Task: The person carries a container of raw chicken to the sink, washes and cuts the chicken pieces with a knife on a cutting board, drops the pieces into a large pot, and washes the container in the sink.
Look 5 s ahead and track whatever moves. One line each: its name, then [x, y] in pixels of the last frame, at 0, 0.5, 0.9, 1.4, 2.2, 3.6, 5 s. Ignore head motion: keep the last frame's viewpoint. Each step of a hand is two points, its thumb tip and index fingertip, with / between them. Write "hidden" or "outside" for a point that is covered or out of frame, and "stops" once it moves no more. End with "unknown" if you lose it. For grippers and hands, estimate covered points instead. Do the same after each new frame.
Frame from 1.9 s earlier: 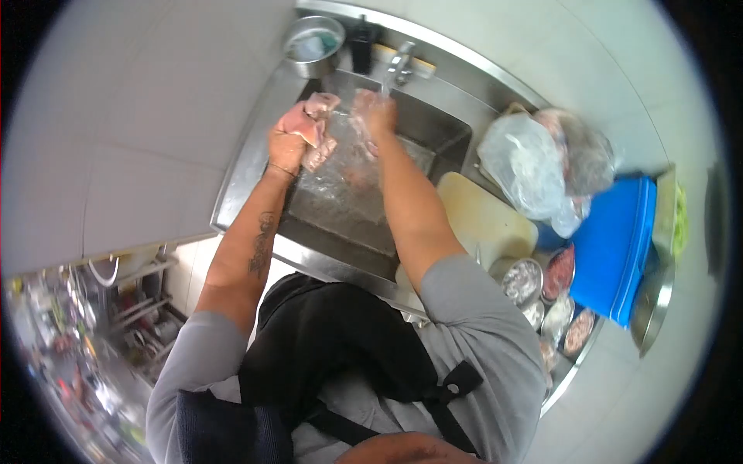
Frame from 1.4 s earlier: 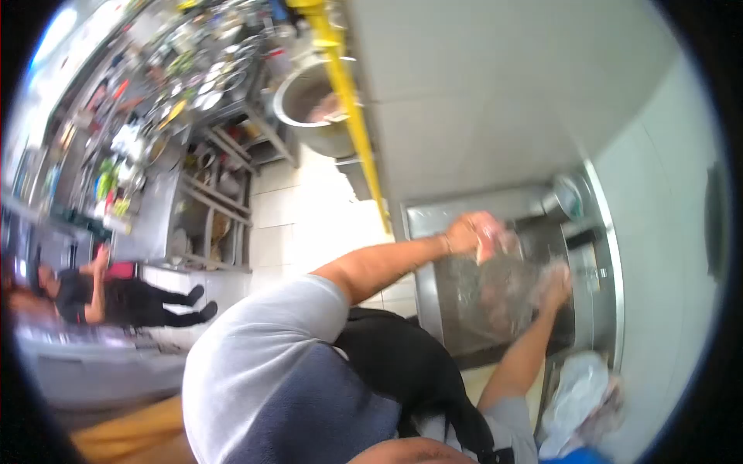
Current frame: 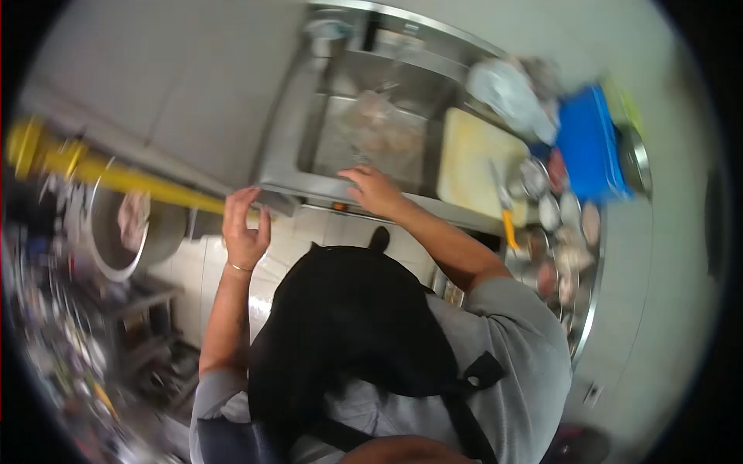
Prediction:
yellow-handled knife: [505, 209] [492, 206] [486, 215] [493, 220] [496, 216] [501, 212] [458, 166]
clear plastic container: [381, 130] [407, 125] [384, 127] stops
long raw chicken section: [398, 142] [398, 142] [407, 129] [410, 117] [397, 130] [571, 116] [488, 128]
left hand: [259, 205]/[254, 188] [412, 90]/[408, 81] [382, 139]/[375, 132] [380, 132]/[378, 130] [391, 149]/[382, 144] [538, 78]/[536, 71] [458, 136]/[450, 124]
right hand: [352, 188]/[345, 171] [505, 216]/[516, 204] [502, 203]/[507, 194] [500, 199]/[505, 192] [500, 199]/[507, 191] [524, 219]/[527, 215] [484, 175]/[483, 151]

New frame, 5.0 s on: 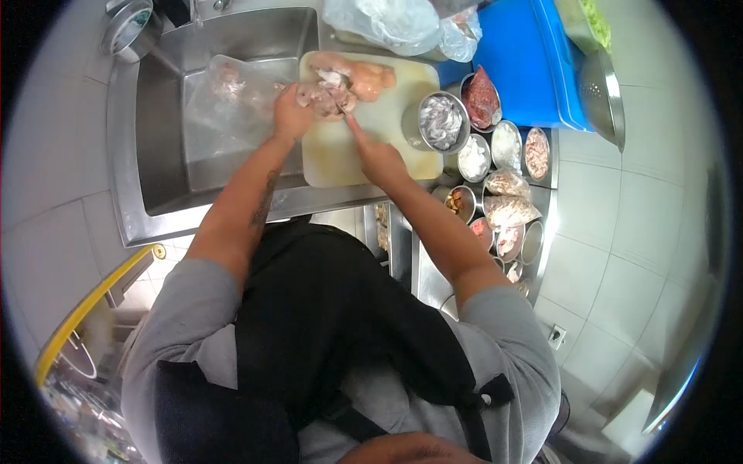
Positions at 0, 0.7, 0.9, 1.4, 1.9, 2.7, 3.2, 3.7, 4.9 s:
yellow-handled knife: [342, 113] [404, 168] [418, 175] [343, 169] [363, 123] [367, 134] [352, 103] [355, 107] [337, 130]
long raw chicken section: [337, 86] [347, 96] [358, 97] [342, 95] [318, 90] [320, 102] [306, 123] [302, 121] [320, 100]
left hand: [313, 94]/[299, 79] [339, 117]/[330, 100] [342, 71]/[337, 43] [337, 65]/[328, 64] [332, 79]/[330, 81] [335, 96]/[328, 87] [326, 99]/[327, 87] [322, 92]/[315, 85] [301, 110]/[296, 91]
right hand: [358, 141]/[349, 108] [404, 199]/[412, 168] [406, 199]/[425, 169] [339, 188]/[353, 154] [359, 163]/[373, 133] [367, 164]/[381, 132] [353, 146]/[354, 110] [356, 155]/[358, 121] [338, 168]/[348, 134]

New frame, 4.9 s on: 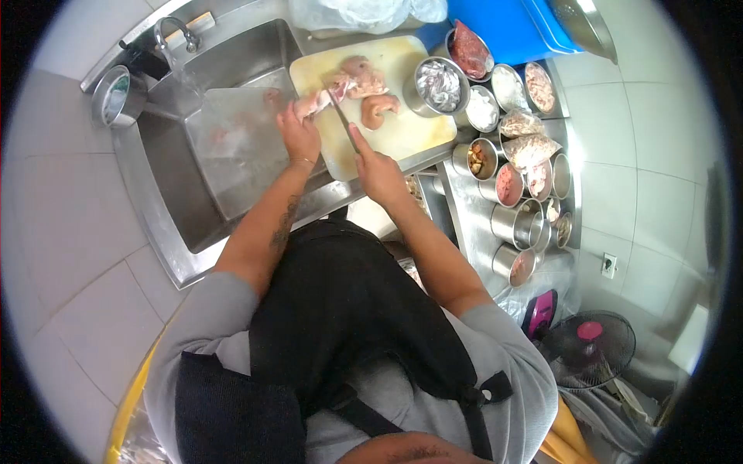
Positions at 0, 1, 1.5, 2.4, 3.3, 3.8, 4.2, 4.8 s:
yellow-handled knife: [345, 122] [350, 134] [400, 65] [390, 82] stops
long raw chicken section: [319, 100] [278, 99] [352, 117] [191, 78] [174, 101] [190, 98] [202, 107] [179, 127]
small cut chicken piece: [377, 109] [377, 109] [377, 109] [377, 109] [377, 109] [377, 109] [367, 114] [183, 99]
large cut chicken piece: [360, 75] [360, 75] [360, 75] [263, 72] [207, 84] [215, 85] [246, 105] [246, 105]
left hand: [305, 115]/[294, 99] [292, 103]/[285, 98] [350, 121]/[353, 110] [190, 71]/[196, 70] [191, 94]/[193, 109] [200, 96]/[203, 93] [197, 109]/[192, 111] [184, 114]/[188, 122]
right hand: [358, 156]/[356, 122] [371, 172]/[363, 138] [388, 93]/[403, 69] [270, 46]/[270, 40] [201, 70]/[197, 70] [231, 83]/[225, 57] [371, 102]/[354, 97] [175, 101]/[176, 104]

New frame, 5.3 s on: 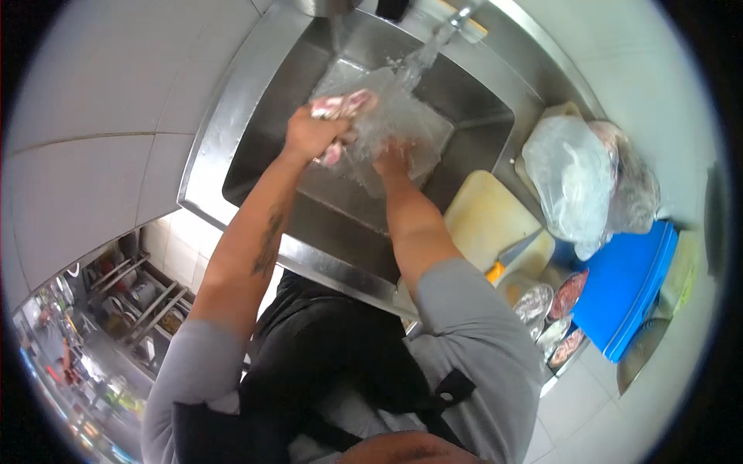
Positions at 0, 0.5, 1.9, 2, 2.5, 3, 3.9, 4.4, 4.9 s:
clear plastic container: [389, 130] [389, 130] [343, 157] [371, 140] [383, 141] stops
long raw chicken section: [338, 116] [266, 148] [59, 270] hidden hidden hidden hidden hidden hidden
bony raw chicken section: [352, 112] [352, 112] [352, 112] [352, 112] [353, 112] [384, 115] [407, 89] [404, 69] [412, 85]
left hand: [350, 119]/[333, 106] [277, 157]/[267, 137] [131, 298]/[125, 294] [166, 295]/[164, 291] [280, 195]/[289, 178] [376, 96]/[387, 103] [400, 74]/[412, 78] [402, 69]/[403, 74] [414, 68]/[415, 74]
right hand: [377, 145]/[391, 131] [390, 121]/[389, 126] [306, 201]/[306, 187] [356, 177]/[361, 162] [355, 137]/[361, 129] [379, 121]/[384, 116] [412, 107]/[426, 101] [400, 85]/[422, 78] [406, 101]/[416, 96]

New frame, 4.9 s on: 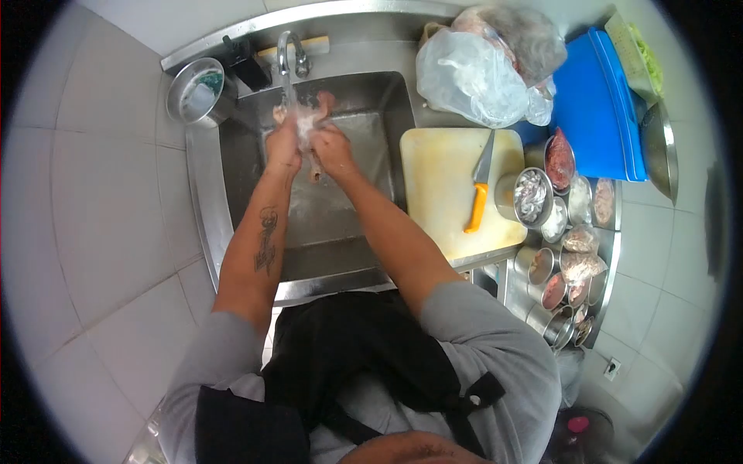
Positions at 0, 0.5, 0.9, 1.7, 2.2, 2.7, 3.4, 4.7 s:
yellow-handled knife: [481, 181] [482, 171] [480, 183] [501, 222] [469, 183] [460, 174] [458, 174] [463, 186]
bony raw chicken section: [305, 122] [310, 122] [309, 126] [454, 176] [457, 186] [460, 191] [457, 188] [468, 192]
left hand: [297, 110]/[303, 112] [303, 124]/[304, 109] [300, 113]/[298, 100] [462, 150]/[465, 133] [459, 161]/[441, 156] [459, 168]/[450, 155] [448, 165]/[440, 160] [449, 183]/[436, 163]
right hand: [312, 134]/[316, 125] [472, 186]/[495, 166] [469, 207]/[480, 201] [493, 262]/[495, 256] [477, 238]/[493, 208] [470, 224]/[477, 191] [470, 230]/[480, 196] [481, 243]/[489, 214]

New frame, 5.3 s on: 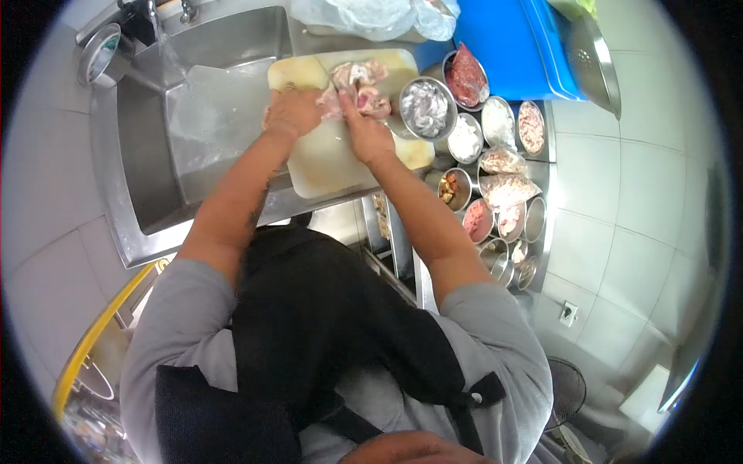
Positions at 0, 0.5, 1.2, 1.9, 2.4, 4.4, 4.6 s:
yellow-handled knife: [339, 93] [358, 118] [354, 131] [333, 101] [356, 144] hidden hidden
bony raw chicken section: [329, 102] [284, 128] [331, 111] [328, 112] [329, 101] hidden [180, 60]
left hand: [325, 102]/[316, 93] [297, 110]/[287, 109] [330, 126]/[310, 104] [335, 123]/[323, 106] [321, 120]/[310, 106] unknown
right hand: [363, 132]/[351, 96] [383, 158]/[371, 122] [368, 173]/[369, 141] [357, 146]/[350, 112] [377, 187]/[368, 150] unknown

